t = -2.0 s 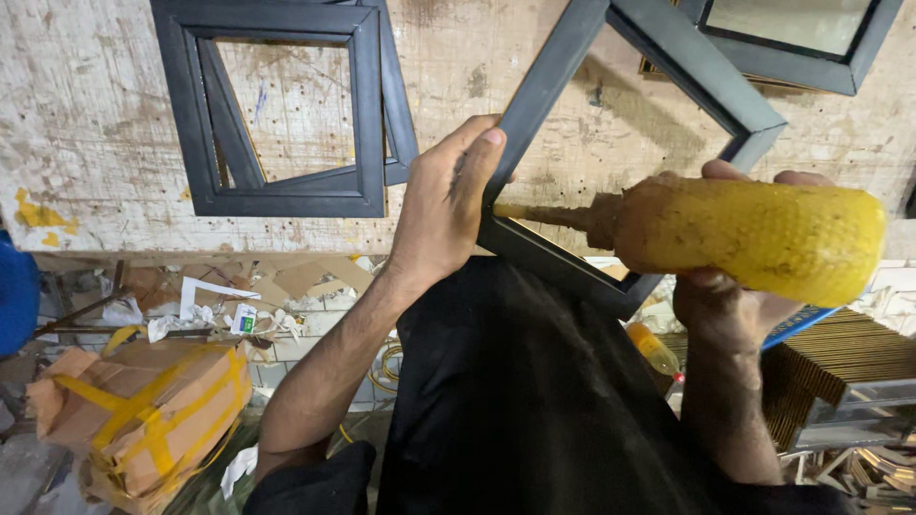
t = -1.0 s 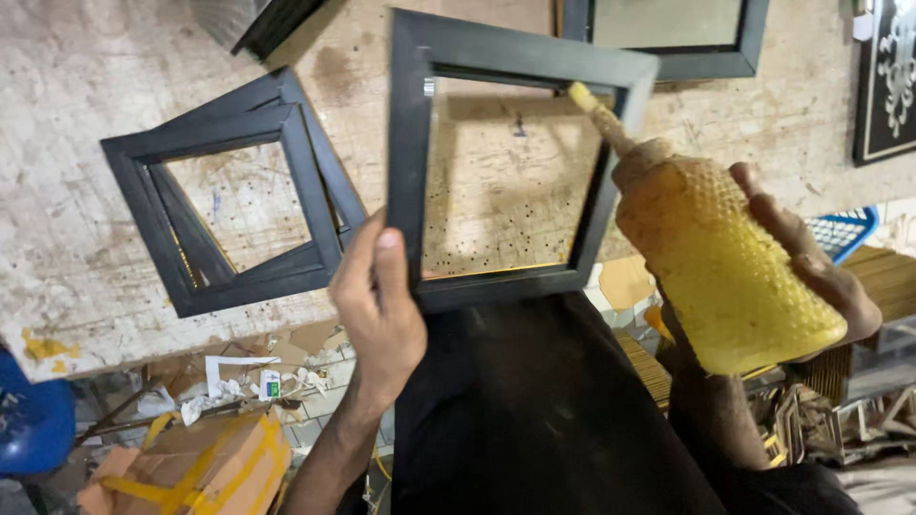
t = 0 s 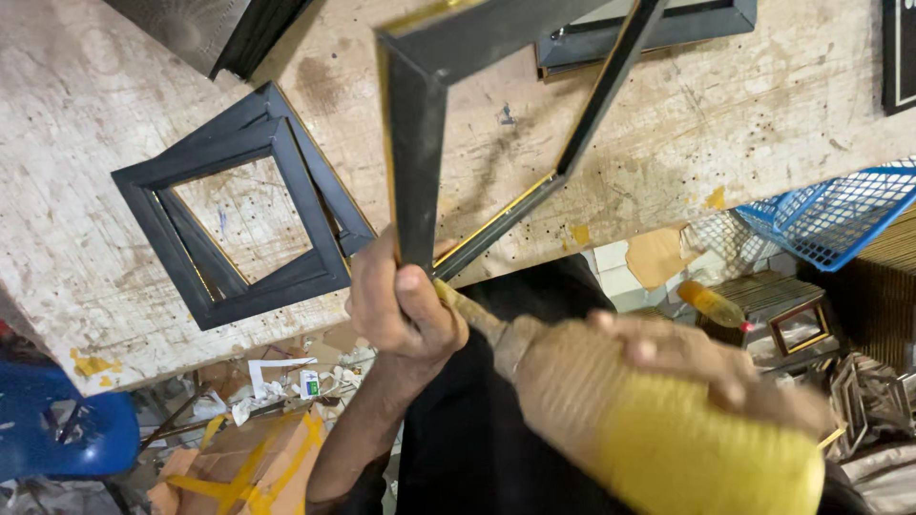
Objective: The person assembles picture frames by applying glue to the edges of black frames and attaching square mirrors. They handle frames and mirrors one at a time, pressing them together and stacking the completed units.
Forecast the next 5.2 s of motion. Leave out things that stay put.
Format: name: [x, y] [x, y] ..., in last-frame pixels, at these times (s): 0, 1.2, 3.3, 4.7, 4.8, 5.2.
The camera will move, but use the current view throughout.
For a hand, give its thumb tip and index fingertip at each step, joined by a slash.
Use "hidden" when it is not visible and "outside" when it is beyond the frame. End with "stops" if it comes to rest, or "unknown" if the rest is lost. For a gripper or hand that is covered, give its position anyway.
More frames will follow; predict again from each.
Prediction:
yellow glue bottle: [658, 422] [789, 126] [789, 126] [789, 126] [789, 126] [858, 107]
black square picture frame: [504, 122] [450, 151] [455, 129] outside stops
black square picture frame: [233, 223] [233, 223] [233, 223] [226, 228] [199, 229] [412, 158]
square mirror: hidden [247, 49] [443, 138] outside stops
left hand: [408, 266]/[406, 226] [294, 126]/[288, 101] [408, 184]/[367, 163] [179, 286]/[157, 305] [163, 302]/[141, 319] [304, 229]/[316, 216]
right hand: [718, 449]/[711, 360] [673, 233]/[603, 205] [520, 129]/[534, 80] [721, 163]/[645, 159] [767, 151]/[695, 133] [896, 117]/[842, 85]

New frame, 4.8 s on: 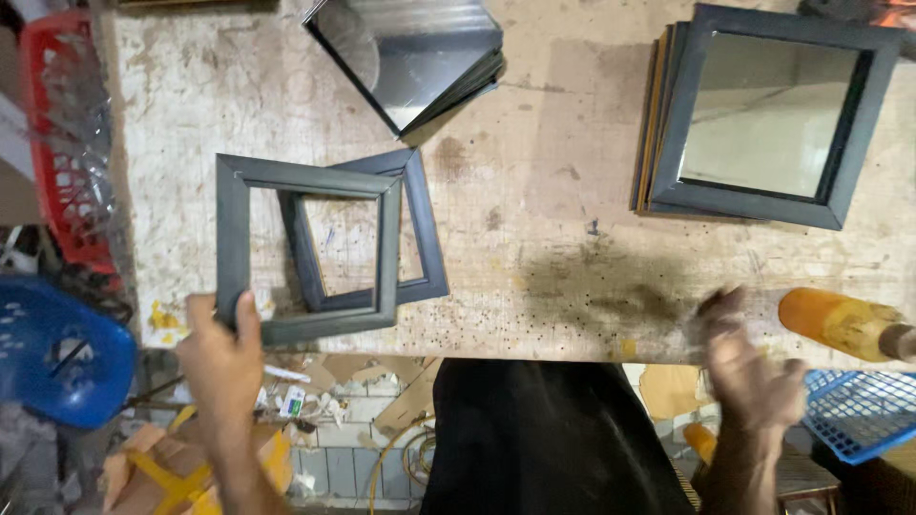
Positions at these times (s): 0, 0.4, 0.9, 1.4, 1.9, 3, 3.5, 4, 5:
yellow glue bottle: [844, 323] [905, 329] [724, 370] [771, 349] [787, 376] [863, 382] [854, 317] [834, 322] [834, 322]
black square picture frame: [309, 248] [510, 250] [601, 265] [593, 275] [557, 251] [528, 231] [533, 244] stops
square mirror: [404, 54] [404, 54] hidden hidden hidden hidden hidden [436, 112] [536, 249]
left hand: [251, 297]/[224, 305] [399, 277]/[407, 267] [474, 267]/[495, 260] [474, 287]/[490, 275] [432, 311]/[441, 284] [417, 280]/[440, 257] [441, 290]/[438, 283] [434, 108]/[432, 90] [479, 296]/[467, 253]
right hand: [812, 336]/[748, 299] outside/[892, 304] [679, 378]/[714, 308] [692, 331]/[782, 300] [764, 391]/[833, 341] outside/[854, 362] [849, 310]/[819, 292] [758, 351]/[710, 336] [579, 272]/[608, 221]

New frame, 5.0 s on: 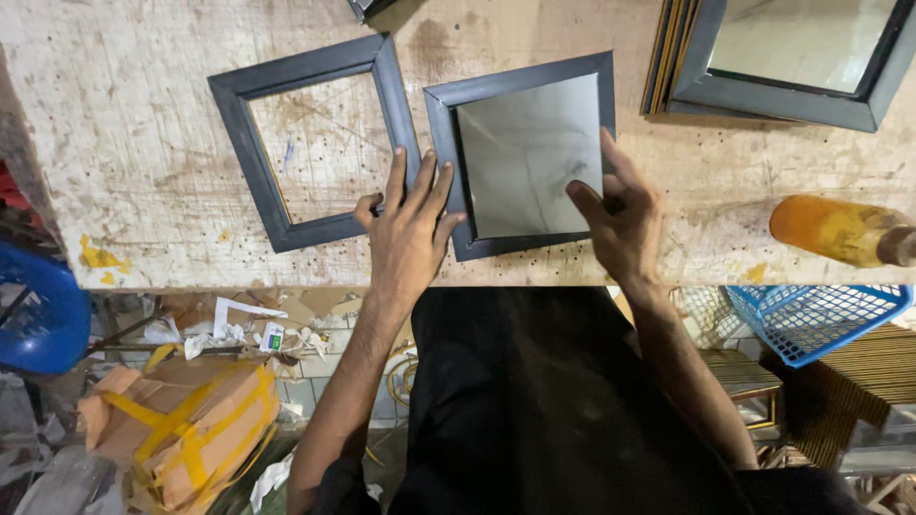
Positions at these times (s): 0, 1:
black square picture frame: [524, 154] [602, 100]
square mirror: [530, 157] [581, 109]
left hand: [462, 218]/[447, 168] [490, 159]/[411, 83]
right hand: [573, 187]/[607, 128] [688, 160]/[734, 131]

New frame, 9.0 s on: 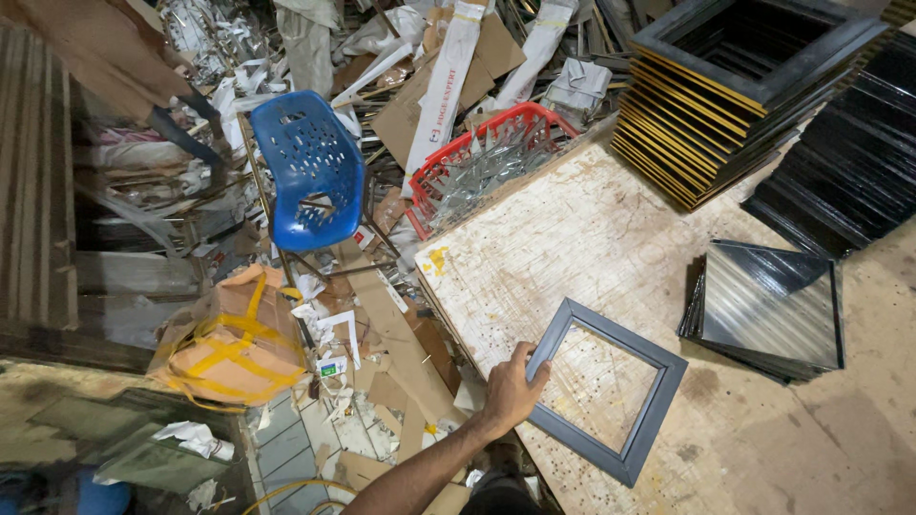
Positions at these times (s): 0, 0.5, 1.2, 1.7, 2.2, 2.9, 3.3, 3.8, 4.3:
black square picture frame: [604, 389] [605, 389] [566, 390] [624, 452] outside outside outside outside [773, 504]
left hand: [548, 364]/[536, 352] [547, 365]/[535, 351] [504, 397]/[507, 408] [550, 397]/[547, 422] [687, 482]/outside [704, 493]/outside [681, 512]/outside [656, 480]/outside [651, 469]/[658, 478]

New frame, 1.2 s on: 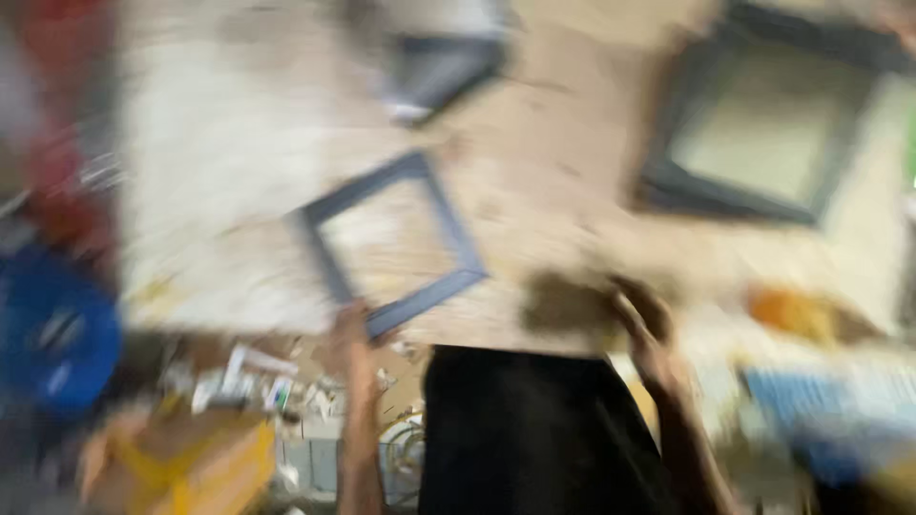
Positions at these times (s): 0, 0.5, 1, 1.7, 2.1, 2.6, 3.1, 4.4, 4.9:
yellow glue bottle: [799, 315] [808, 326] [834, 336] [714, 329] [781, 319] [809, 388] [725, 460] [849, 299] [849, 299]
black square picture frame: [389, 243] [457, 247] [588, 255] [617, 263] [613, 269] [582, 246] [537, 200] [527, 246] [527, 246]
square mirror: [429, 50] [429, 50] [429, 50] [429, 50] [429, 50] [429, 50] [429, 50] [429, 50] [531, 195]
left hand: [352, 308]/[367, 307] [365, 281]/[388, 295] [483, 247]/[505, 270] [494, 248]/[527, 267] [496, 274]/[521, 284] [455, 282]/[481, 307] [429, 297]/[457, 276] [432, 110]/[400, 57] [469, 236]/[485, 229]
right hand: [628, 304]/[615, 289] [823, 337]/[786, 292] [858, 418]/[850, 343] [687, 358]/[757, 288] [714, 309]/[826, 292] [791, 431]/[898, 358] outside/[773, 457] [802, 341]/[775, 280] [660, 317]/[623, 268]

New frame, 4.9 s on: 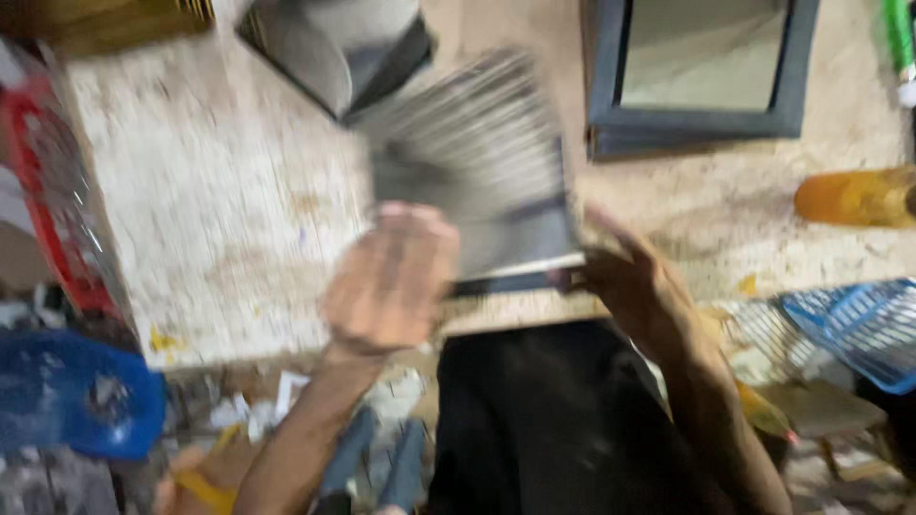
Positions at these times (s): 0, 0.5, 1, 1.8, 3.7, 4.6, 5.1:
yellow glue bottle: [859, 197] [859, 197] [859, 197] [859, 197] [859, 197] [859, 197] [900, 201]
black square picture frame: [501, 250] [501, 250] [501, 250] [547, 223] [712, 65] stops
square mirror: [465, 172] [505, 230] [493, 218] [547, 227] [712, 68] stops
bunch of black gold-edged frames: hidden hidden hidden hidden [20, 191] [190, 242] [244, 241]
black square picture frame: hidden hidden hidden hidden outside [164, 243] [400, 241]
left hand: [420, 230]/[428, 220] [438, 237]/[419, 206] [448, 233]/[430, 203] [470, 267]/[439, 254] [110, 286]/[64, 271] [139, 299]/[121, 314] [327, 300]/[346, 324]
right hand: [645, 268]/[601, 225] [551, 239]/[584, 176] [527, 225]/[559, 168] [649, 275]/[686, 238] [599, 237]/[599, 235] [574, 257]/[576, 249] outside/[841, 180]

